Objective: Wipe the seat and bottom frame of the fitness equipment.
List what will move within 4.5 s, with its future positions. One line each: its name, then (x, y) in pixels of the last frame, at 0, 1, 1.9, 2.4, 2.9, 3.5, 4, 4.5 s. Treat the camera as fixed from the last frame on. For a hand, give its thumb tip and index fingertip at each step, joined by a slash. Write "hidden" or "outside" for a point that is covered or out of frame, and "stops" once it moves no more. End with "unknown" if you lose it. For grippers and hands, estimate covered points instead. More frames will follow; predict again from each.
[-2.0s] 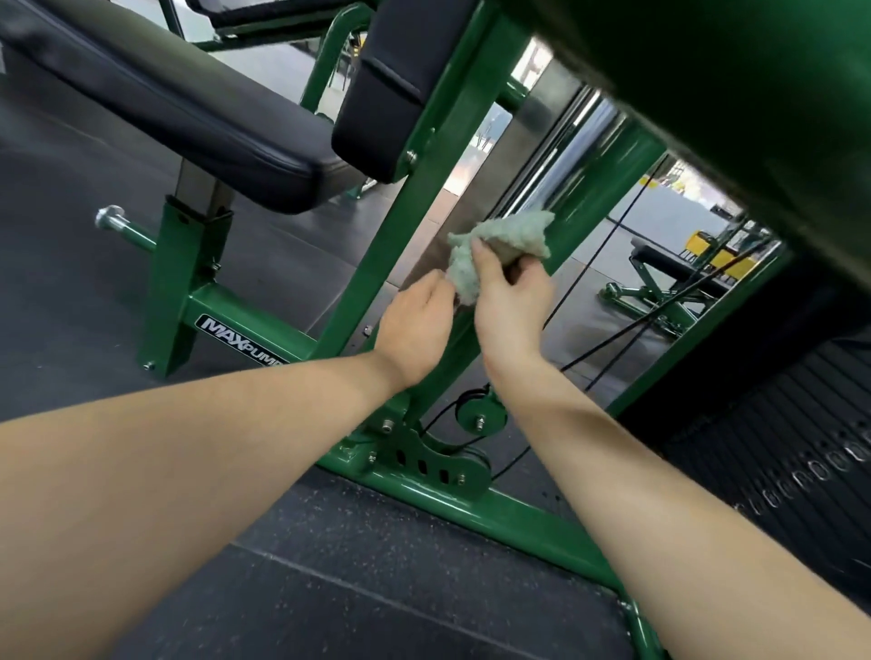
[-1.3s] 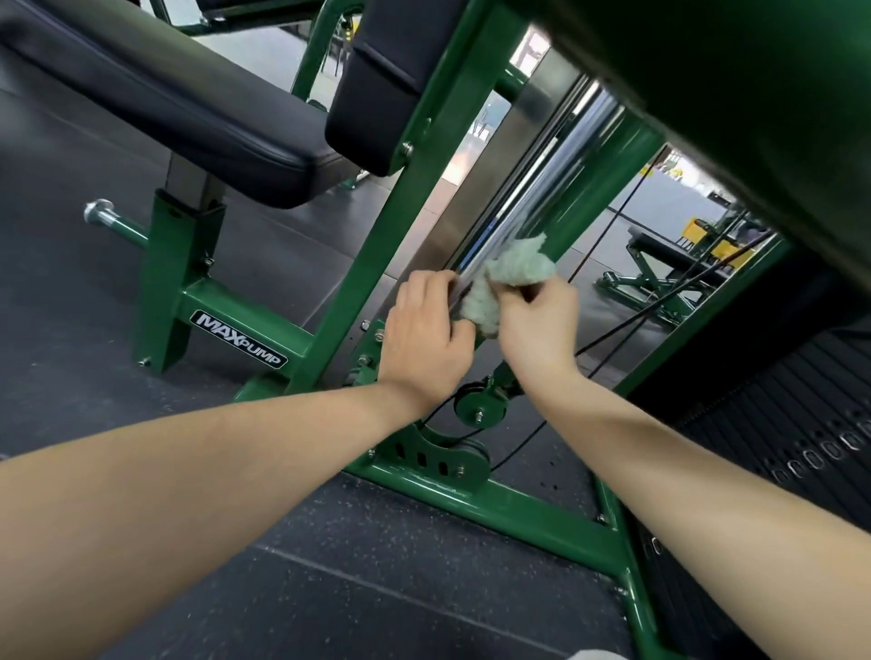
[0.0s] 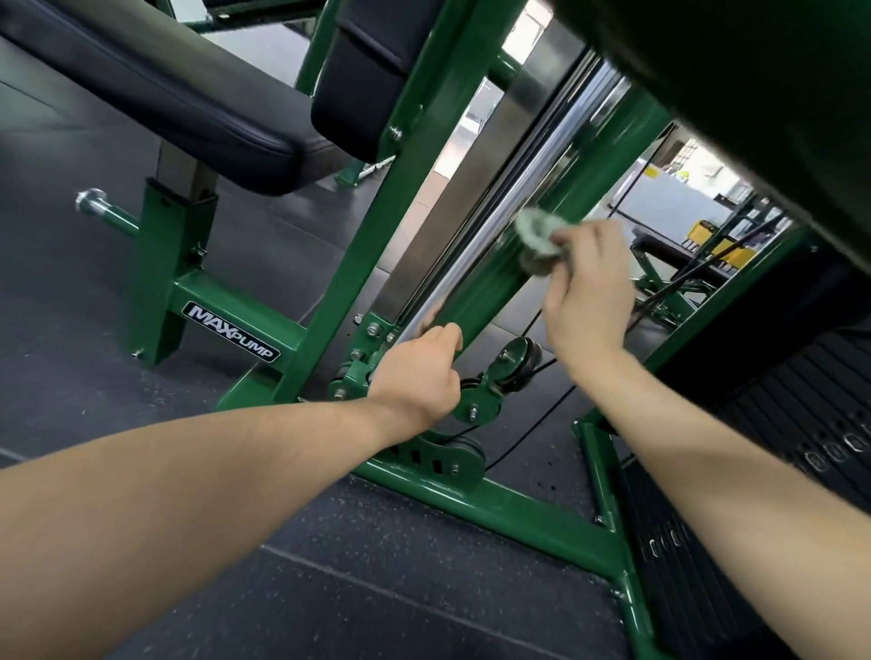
light green cleaning cloth: (539, 235) (437, 341) (437, 362) (361, 469) (336, 461) (425, 265) (394, 284) (462, 226)
left hand: (443, 364)/(456, 348) (397, 374)/(404, 381) (339, 412)/(353, 418) (329, 417)/(346, 422) (297, 410)/(310, 418) (371, 323)/(384, 325) (380, 303)/(380, 286) (430, 243)/(443, 221)
right hand: (578, 263)/(568, 245) (465, 355)/(454, 326) (450, 365)/(454, 356) (382, 454)/(382, 453) (361, 439)/(372, 441) (442, 291)/(446, 265) (462, 342)/(450, 312) (460, 342)/(456, 306)

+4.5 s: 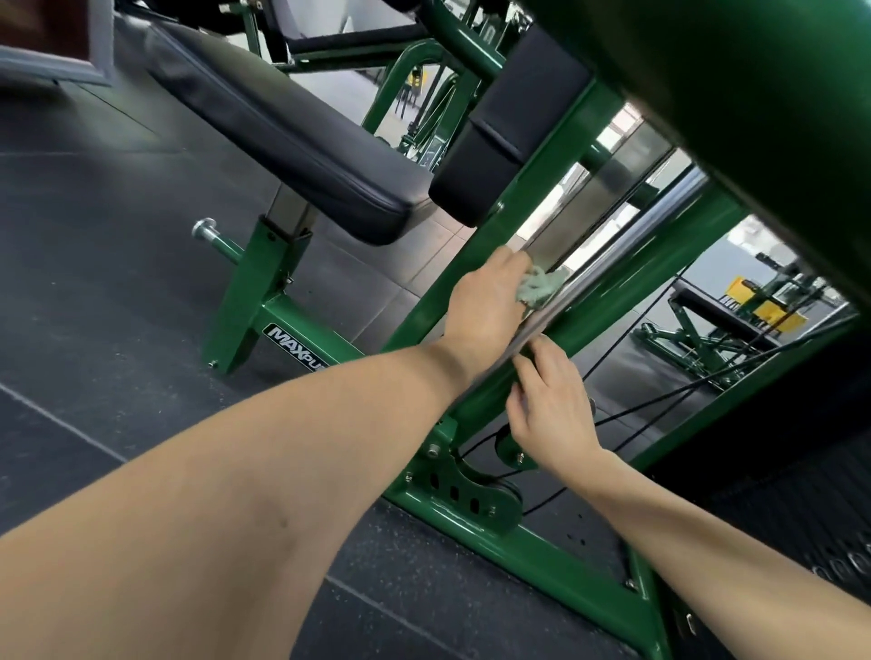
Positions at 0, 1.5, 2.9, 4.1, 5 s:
light green cleaning cloth: (540, 286) (556, 282) (532, 243) (521, 202) (345, 361)
left hand: (508, 297)/(522, 279) (507, 299)/(530, 288) (493, 270)/(506, 246) (389, 331)/(422, 302) (318, 360)/(331, 350)
right hand: (524, 391)/(523, 357) (536, 370)/(543, 328) (505, 294)/(515, 249) (508, 224)/(533, 194) (359, 378)/(358, 364)

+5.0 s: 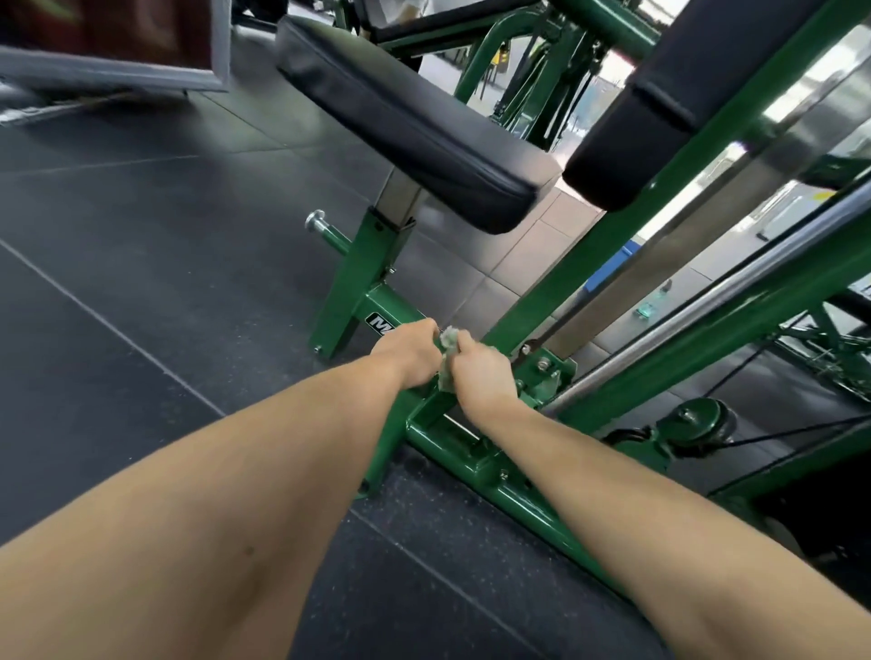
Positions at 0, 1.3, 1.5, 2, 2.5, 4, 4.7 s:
light green cleaning cloth: (448, 354) (606, 239) (579, 224) (489, 402) (415, 429) (411, 405) (375, 427)
left hand: (423, 352)/(434, 342) (579, 245)/(609, 127) (526, 272)/(553, 174) (501, 432)/(502, 400) (406, 419)/(406, 386) (346, 459)/(386, 433) (334, 435)/(333, 441)
right hand: (461, 371)/(460, 357) (601, 250)/(604, 218) (592, 240)/(594, 209) (493, 387)/(499, 401) (403, 404)/(413, 409) (427, 456)/(421, 424) (370, 476)/(365, 443)

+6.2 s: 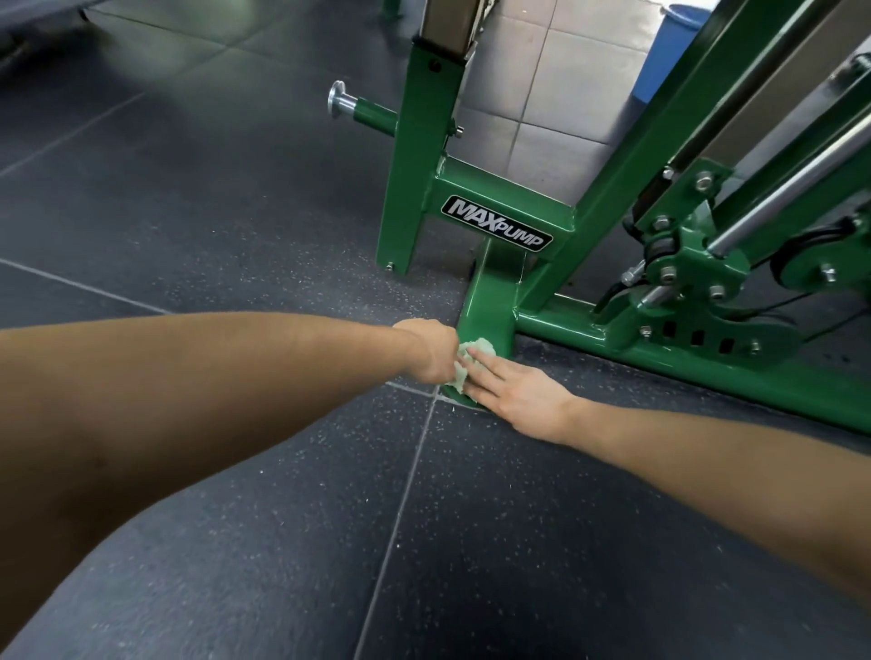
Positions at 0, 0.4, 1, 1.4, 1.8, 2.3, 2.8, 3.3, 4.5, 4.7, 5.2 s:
light green cleaning cloth: (472, 362) (472, 386) (470, 384) (513, 221) (515, 177) (539, 193) (465, 166) (510, 202) (447, 204) (504, 237) (440, 195)
left hand: (439, 358)/(437, 367) (436, 360)/(429, 366) (469, 329)/(471, 334) (468, 262)/(475, 222) (442, 252)/(445, 198) (459, 258)/(462, 202) (435, 264)/(440, 207) (440, 271)/(450, 200) (415, 276)/(414, 236) (428, 277)/(429, 225) (416, 253)/(413, 214)
right hand: (506, 398)/(470, 378) (513, 408)/(492, 390) (506, 408)/(485, 391) (542, 268)/(522, 241) (513, 229)/(511, 177) (557, 254)/(541, 205) (491, 226)/(456, 174) (549, 254)/(519, 223) (477, 255)/(450, 210) (544, 282)/(522, 232) (461, 255)/(432, 208)

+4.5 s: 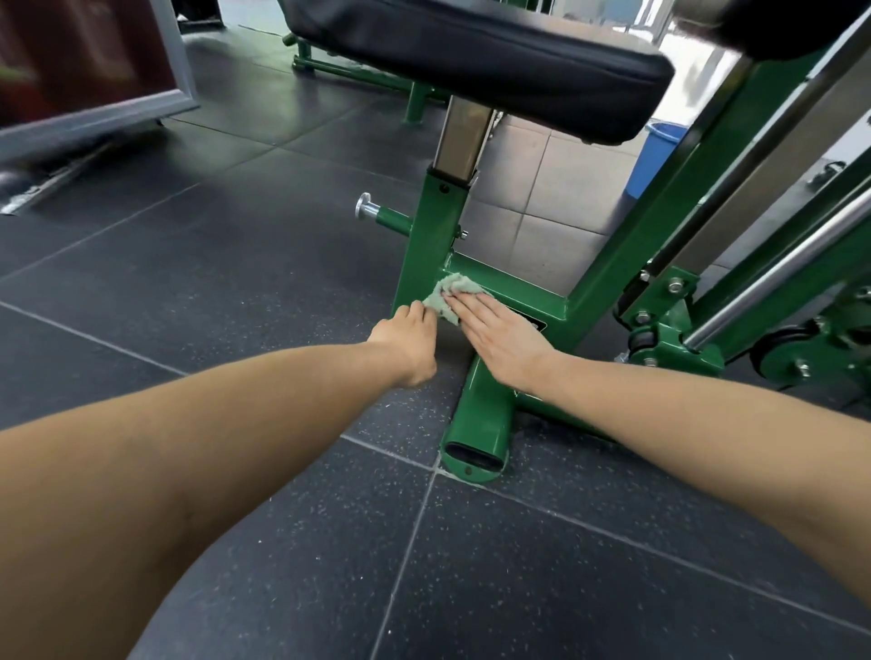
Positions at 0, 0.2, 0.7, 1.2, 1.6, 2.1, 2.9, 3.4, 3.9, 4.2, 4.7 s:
light green cleaning cloth: (452, 294) (502, 324) (446, 287) (418, 179) (403, 266) (401, 288) (377, 335) (395, 331) (416, 190) (388, 209) (375, 191)
left hand: (421, 356)/(422, 319) (433, 357)/(435, 310) (422, 335)/(421, 301) (398, 278)/(397, 233) (389, 335)/(388, 306) (372, 346)/(372, 324) (352, 368)/(353, 358) (361, 362)/(364, 356) (393, 319)/(386, 298) (375, 282)/(367, 254) (364, 300)/(354, 283)
right hand: (477, 339)/(455, 299) (539, 365)/(518, 321) (463, 339)/(438, 296) (451, 230)/(434, 179) (440, 301)/(414, 268) (422, 325)/(399, 296) (391, 360)/(374, 339) (416, 360)/(397, 333) (448, 256)/(435, 210) (407, 253)/(402, 231) (401, 229)/(384, 213)

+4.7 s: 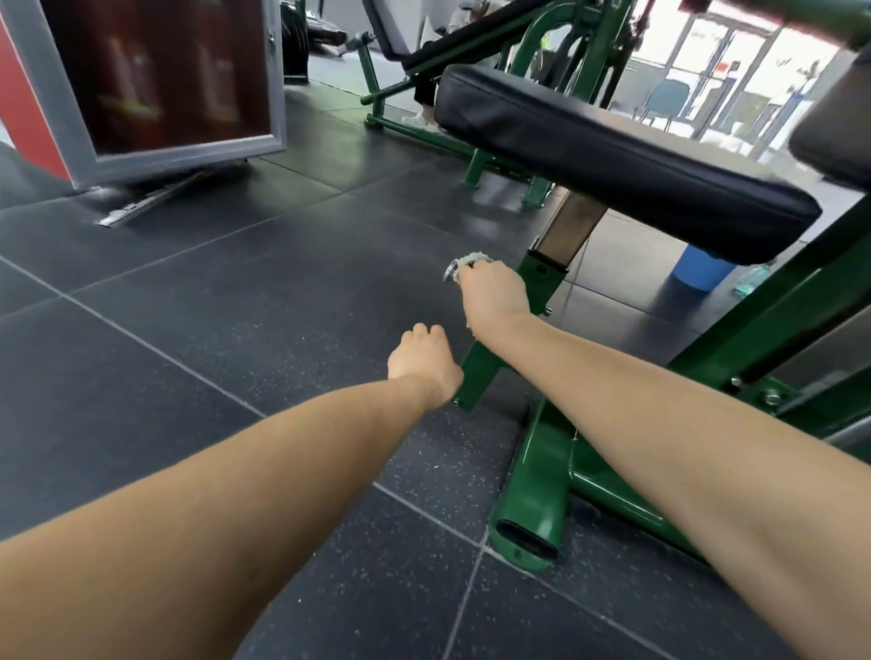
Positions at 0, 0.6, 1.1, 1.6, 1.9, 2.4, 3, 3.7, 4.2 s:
light green cleaning cloth: (471, 261) (465, 295) (468, 270) (471, 267) (465, 266) (553, 258) (539, 253) (508, 249) (510, 251)
left hand: (444, 363)/(434, 344) (427, 365)/(417, 350) (432, 357)/(421, 343) (436, 358)/(428, 345) (485, 346)/(476, 323) (548, 358)/(539, 307) (518, 370)/(506, 321) (508, 375)/(499, 345) (449, 380)/(445, 348)
right hand: (490, 299)/(475, 282) (475, 302)/(458, 289) (479, 311)/(462, 276) (476, 320)/(470, 296) (482, 298)/(476, 296) (575, 321)/(559, 270) (550, 311)/(539, 260) (516, 277)/(515, 249) (521, 292)/(514, 263)

